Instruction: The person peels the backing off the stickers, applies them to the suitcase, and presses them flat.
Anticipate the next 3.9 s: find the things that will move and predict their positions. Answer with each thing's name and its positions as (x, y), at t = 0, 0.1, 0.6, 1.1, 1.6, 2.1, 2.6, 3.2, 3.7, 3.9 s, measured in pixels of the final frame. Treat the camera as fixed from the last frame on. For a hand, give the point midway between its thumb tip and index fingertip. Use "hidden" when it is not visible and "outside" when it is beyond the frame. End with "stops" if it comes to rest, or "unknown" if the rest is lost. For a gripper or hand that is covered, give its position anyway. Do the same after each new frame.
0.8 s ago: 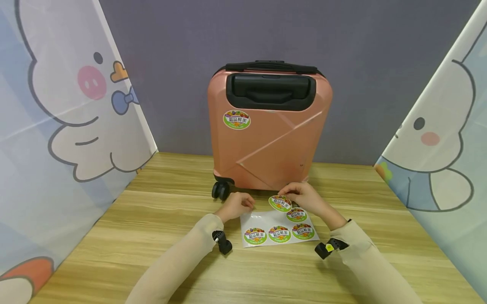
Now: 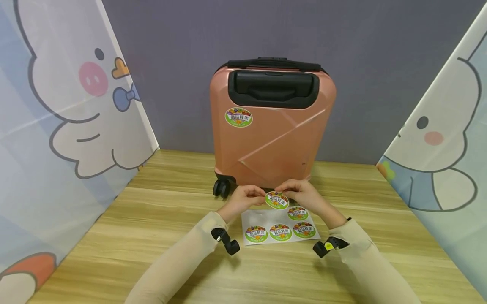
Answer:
oval fruit sticker: (277, 200) (277, 200) (276, 197) (275, 187) (274, 176) (270, 164) (269, 151) (272, 138) (272, 130) (272, 127)
left hand: (266, 200) (266, 200) (265, 197) (263, 188) (262, 177) (258, 164) (257, 151) (261, 144) (260, 137) (261, 135)
right hand: (280, 195) (280, 194) (282, 188) (283, 179) (283, 169) (277, 156) (277, 144) (283, 131) (283, 124) (283, 121)

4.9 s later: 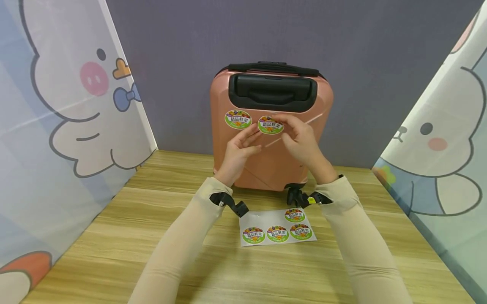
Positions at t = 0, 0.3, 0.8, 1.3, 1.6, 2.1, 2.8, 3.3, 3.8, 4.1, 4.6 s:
left hand: (259, 134) (258, 133) (258, 133) (256, 133) (253, 134) (265, 132) (255, 122) (252, 131) (264, 155) (271, 172) (277, 198)
right hand: (279, 123) (279, 124) (282, 121) (277, 126) (280, 125) (286, 126) (284, 125) (293, 129) (300, 150) (305, 165) (301, 191)

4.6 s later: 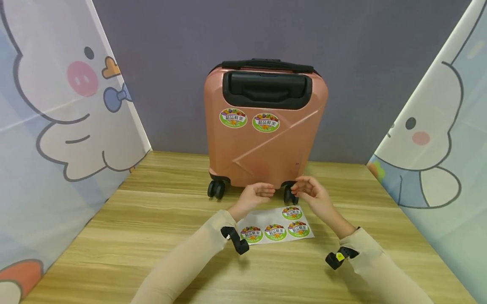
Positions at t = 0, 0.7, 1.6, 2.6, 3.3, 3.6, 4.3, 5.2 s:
white sticker backing sheet: (274, 225) (274, 225) (271, 227) (266, 229) (261, 225) stops
left hand: (274, 196) (281, 212) (281, 218) (281, 203) (282, 198) (281, 198) (281, 198) (276, 196)
right hand: (297, 189) (298, 217) (301, 216) (288, 212) (284, 214) stops

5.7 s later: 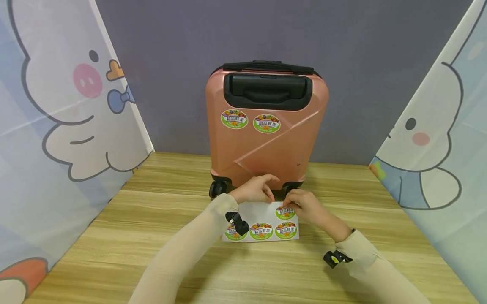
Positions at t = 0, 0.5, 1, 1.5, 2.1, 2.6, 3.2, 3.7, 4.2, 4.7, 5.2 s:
oval fruit sticker: (286, 212) (285, 211) (285, 213) (288, 217) (289, 213) (288, 209) (285, 205) (283, 201) (280, 199) (272, 192) (260, 182)
left hand: (277, 194) (275, 195) (275, 195) (274, 197) (271, 200) (270, 199) (269, 201) (271, 199) (269, 197) (260, 190) (248, 180)
right hand: (286, 210) (286, 210) (286, 210) (289, 212) (290, 207) (290, 204) (288, 200) (287, 196) (283, 193) (281, 184) (271, 177)

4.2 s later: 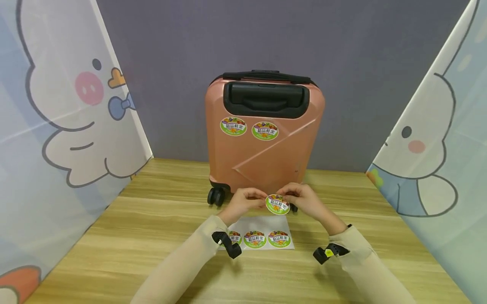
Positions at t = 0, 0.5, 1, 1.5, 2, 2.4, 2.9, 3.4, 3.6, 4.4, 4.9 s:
oval fruit sticker: (278, 204) (270, 197) (258, 188) (250, 179) (242, 172) (238, 166) (234, 160) (229, 153) (231, 150) stops
left hand: (267, 203) (258, 196) (246, 186) (237, 179) (229, 173) (223, 168) (217, 163) (213, 158) (214, 156) (216, 153) (217, 152)
right hand: (281, 199) (279, 189) (270, 182) (261, 173) (251, 165) (247, 157) (242, 152) (237, 153) (238, 152) (236, 153) (235, 156)

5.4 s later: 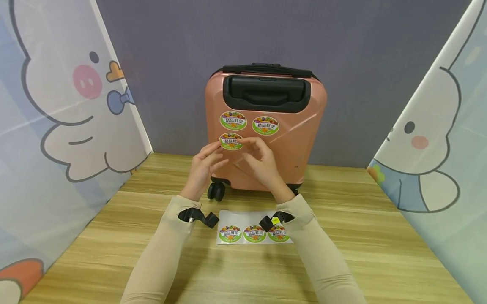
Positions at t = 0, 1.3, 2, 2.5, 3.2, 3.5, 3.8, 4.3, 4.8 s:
left hand: (218, 147) (231, 143) (228, 142) (228, 139) (223, 158) (226, 170) (228, 187) (227, 210) (228, 228)
right hand: (240, 147) (248, 146) (249, 149) (249, 149) (248, 165) (248, 176) (246, 188) (245, 208) (242, 222)

